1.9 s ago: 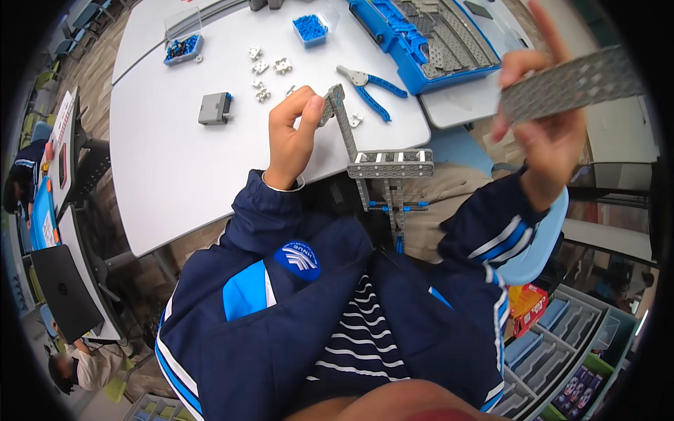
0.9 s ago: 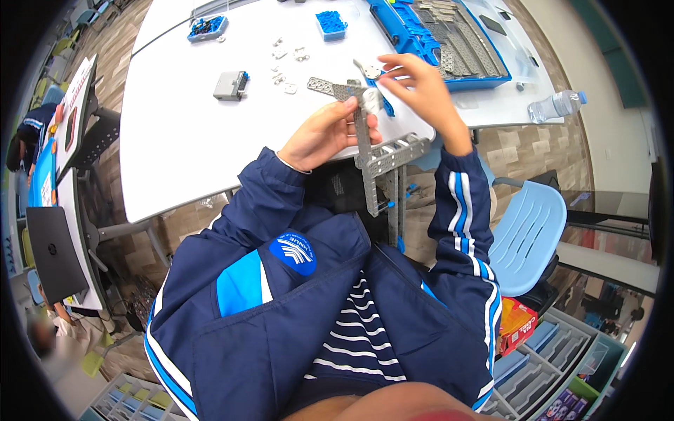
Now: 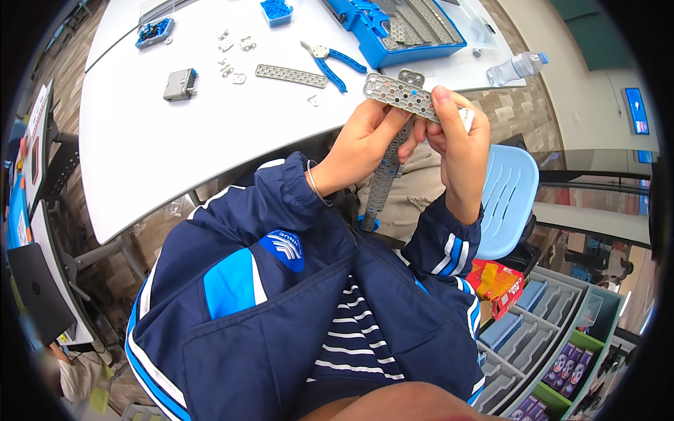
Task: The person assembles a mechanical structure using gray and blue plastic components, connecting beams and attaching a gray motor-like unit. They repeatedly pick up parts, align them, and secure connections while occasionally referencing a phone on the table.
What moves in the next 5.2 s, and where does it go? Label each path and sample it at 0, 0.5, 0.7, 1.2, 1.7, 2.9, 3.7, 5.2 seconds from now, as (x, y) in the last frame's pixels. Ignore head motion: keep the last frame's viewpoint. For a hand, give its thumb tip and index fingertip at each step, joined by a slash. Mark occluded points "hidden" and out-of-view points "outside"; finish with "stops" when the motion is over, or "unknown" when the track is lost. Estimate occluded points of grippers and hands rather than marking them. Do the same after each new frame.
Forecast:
short gray perforated plate: (411, 98) (410, 108) (403, 100) (389, 90) (393, 177) (351, 98) (275, 81) (312, 78)
gray beam frame assembly with blue pins: (385, 172) (376, 163) (377, 163) (374, 167) (403, 156) (377, 123) (343, 145) (348, 149)
small white corner connector: (465, 118) (460, 140) (458, 124) (450, 107) (462, 205) (329, 167) (263, 126) (293, 124)
left hand: (407, 105)/(425, 113) (383, 91)/(406, 81) (382, 98)/(408, 74) (392, 95)/(409, 100) (402, 180)/(417, 148) (361, 106)/(380, 90) (278, 92)/(301, 69) (309, 75)/(315, 60)
right hand: (440, 90)/(416, 105) (435, 108)/(429, 129) (434, 95)/(425, 123) (417, 83)/(411, 109) (408, 184)/(432, 188) (346, 144)/(335, 154) (322, 130)/(321, 130) (321, 130)/(326, 126)

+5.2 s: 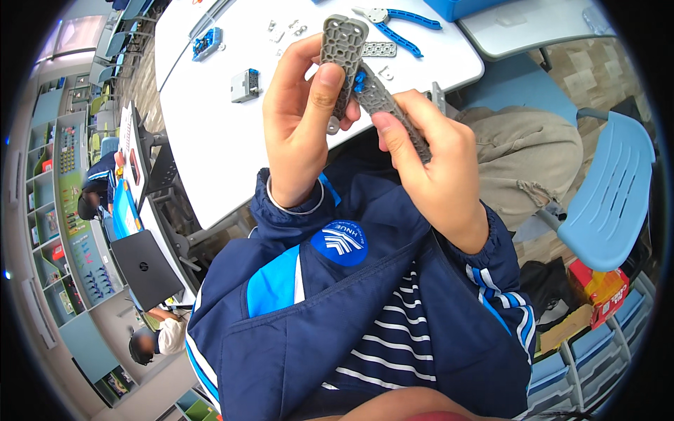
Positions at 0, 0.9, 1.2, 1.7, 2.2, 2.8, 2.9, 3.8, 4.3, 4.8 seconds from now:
short gray perforated plate: (340, 65) (341, 84) (298, 79) (279, 57) (289, 89) (278, 120) (282, 119) (290, 107) (299, 87) (295, 81)
gray beam frame assembly with blue pins: (417, 139) (379, 116) (381, 125) (392, 145) (384, 162) (381, 158) (384, 156) (390, 155) (388, 176) (385, 174)
small white corner connector: (333, 125) (308, 141) (294, 134) (308, 98) (323, 117) (306, 96) (315, 96) (326, 93) hidden hidden
left hand: (328, 66)/(341, 40) (303, 74)/(342, 64) (271, 70)/(312, 67) (275, 72)/(300, 34) (281, 83)/(315, 84) (283, 117)/(295, 95) (289, 112)/(296, 95) (293, 101)/(300, 92) (304, 82)/(319, 92) (296, 74)/(317, 91)
right hand: (378, 121)/(386, 113) (344, 108)/(350, 97) (346, 111)/(352, 101) (338, 115)/(351, 84) (329, 119)/(339, 96) (318, 116)/(339, 128) (324, 107)/(345, 118) (335, 103)/(350, 115) (329, 135)/(353, 122) (324, 132)/(352, 121)

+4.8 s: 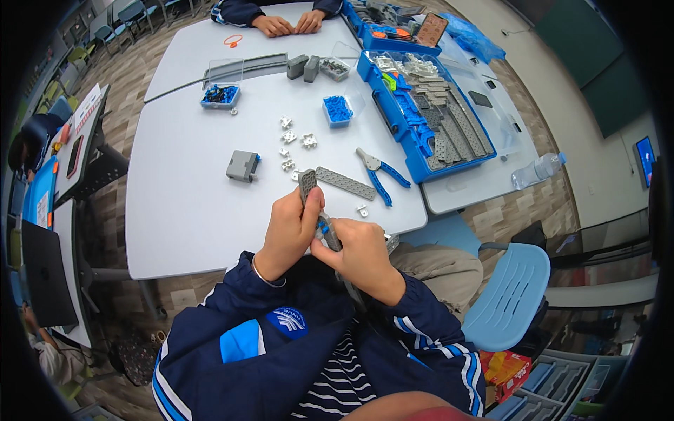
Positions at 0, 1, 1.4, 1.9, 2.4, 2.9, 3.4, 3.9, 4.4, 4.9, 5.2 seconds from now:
short gray perforated plate: (310, 193) (262, 179) (273, 221) (320, 269) (318, 226) (311, 241) (322, 242) (323, 242) (327, 237) (330, 225) (330, 222)
gray beam frame assembly with blue pins: (352, 284) (360, 254) stops
small white corner connector: hidden (287, 199) (308, 248) (340, 230) (324, 224) (323, 232) (340, 236) (341, 237) (340, 233) hidden hidden
blue-handled pliers: (380, 173) (380, 173) (380, 173) (380, 173) (380, 173) (382, 168) (417, 200) (403, 232) (405, 225) (392, 211) (391, 213)
left hand: (318, 190)/(320, 207) (274, 177)/(280, 172) (301, 226)/(298, 217) (298, 263)/(326, 231) (318, 232)/(329, 236) (332, 246)/(332, 229) (346, 259)/(345, 231) (348, 255)/(344, 231) (347, 251)/(342, 225) (342, 233)/(339, 221) (351, 225)/(348, 217)
right hand: (312, 241)/(333, 239) (328, 205)/(344, 189) (309, 223)/(323, 225) (342, 229)/(353, 225) (357, 219)/(368, 214) (383, 178)/(391, 150) (424, 194)/(398, 186) (422, 221)/(391, 203) (401, 210)/(387, 204) (377, 196)/(369, 200) (380, 199)/(375, 202)

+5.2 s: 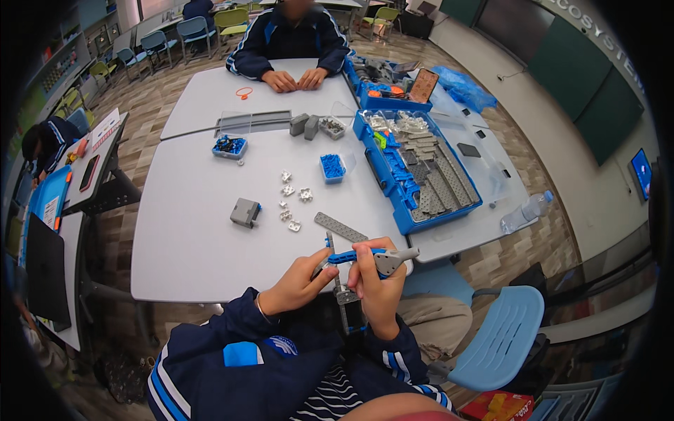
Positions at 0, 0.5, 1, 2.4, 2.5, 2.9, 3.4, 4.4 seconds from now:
short gray perforated plate: (319, 267) hidden hidden hidden hidden hidden hidden (280, 263)
blue-handled pliers: (371, 259) (361, 275) (364, 288) (361, 290) (362, 290) (421, 247) (379, 224) (368, 225)
left hand: (338, 270)/(336, 264) (337, 286)/(337, 282) (342, 295)/(340, 290) (340, 295)/(343, 275) (341, 297)/(345, 276) (330, 264)/(310, 268) (301, 238)/(293, 229) (312, 249)/(322, 254)
right hand: (361, 246)/(357, 249) (349, 268)/(349, 269) (355, 277)/(358, 283) (354, 274)/(354, 282) (348, 276)/(351, 285) (413, 228)/(408, 226) (378, 210)/(383, 206) (352, 236)/(356, 222)

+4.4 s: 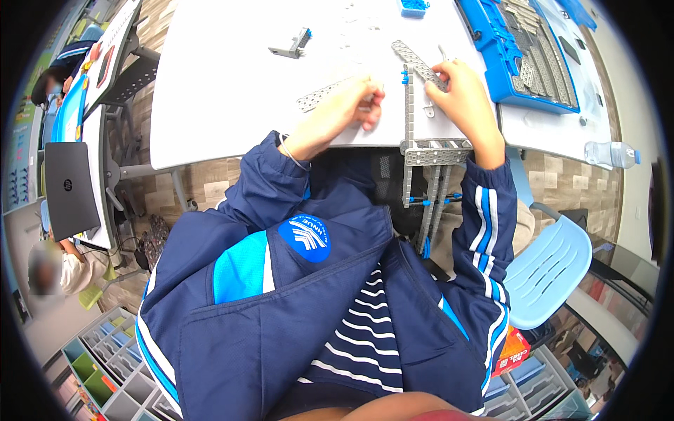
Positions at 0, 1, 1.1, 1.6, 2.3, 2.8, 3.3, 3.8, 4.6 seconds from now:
long gray perforated plate: (422, 67) (525, 133) (525, 129) (528, 132) (446, 131) (404, 119) (427, 118) (434, 120) (431, 138)
gray beam frame assembly with blue pins: (432, 158) (464, 186) (464, 183) (468, 178) (405, 177) (388, 168) stops
small white corner connector: hidden hidden hidden (439, 80) (362, 86) (322, 95) (341, 118) (367, 117) (376, 117)
left hand: (380, 87)/(391, 97) (484, 145)/(479, 130) (477, 146)/(481, 125) (442, 92)/(458, 71) (367, 91)/(370, 73) (321, 99)/(325, 83) (340, 118)/(348, 96) (362, 124)/(376, 100) (378, 124)/(380, 106)
right hand: (430, 85)/(436, 69) (507, 126)/(507, 105) (507, 121)/(508, 103) (516, 123)/(508, 107) (419, 131)/(413, 113) (378, 124)/(373, 112) (407, 115)/(403, 109) (415, 115)/(407, 108) (399, 126)/(401, 119)

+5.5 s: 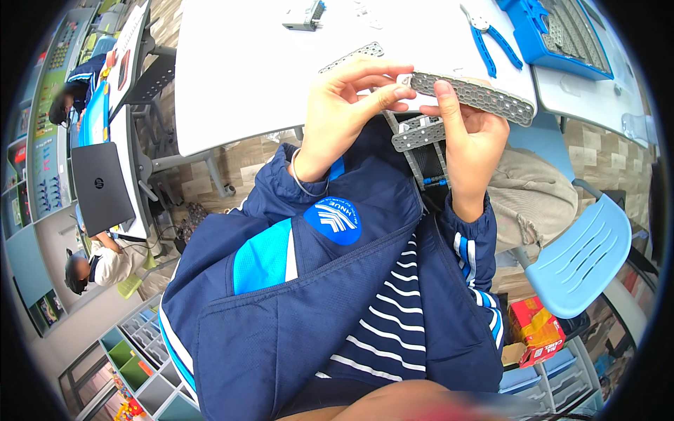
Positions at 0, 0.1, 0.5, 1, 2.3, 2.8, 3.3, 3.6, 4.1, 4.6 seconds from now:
long gray perforated plate: (472, 97) (473, 98) (472, 102) (470, 110) (477, 106) (469, 115) (436, 133) (427, 139) (431, 138) (449, 127)
small white corner connector: (404, 81) (407, 82) (404, 82) (388, 82) (413, 99) (407, 90) (392, 103) (384, 108) (385, 108) (392, 107)
left hand: (403, 89)/(405, 66) (404, 90)/(407, 68) (405, 88)/(411, 67) (401, 82)/(417, 74) (409, 106)/(413, 80) (410, 100)/(411, 78) (398, 111)/(401, 84) (390, 117)/(392, 89) (392, 118)/(397, 89) (396, 114)/(400, 89)
right hand: (440, 85)/(440, 81) (440, 86)/(441, 81) (439, 91)/(443, 85) (438, 101)/(445, 92) (448, 95)/(450, 87) (436, 101)/(441, 96) (411, 116)/(421, 110) (401, 129)/(410, 116) (404, 126)/(411, 116) (412, 117)/(418, 109)

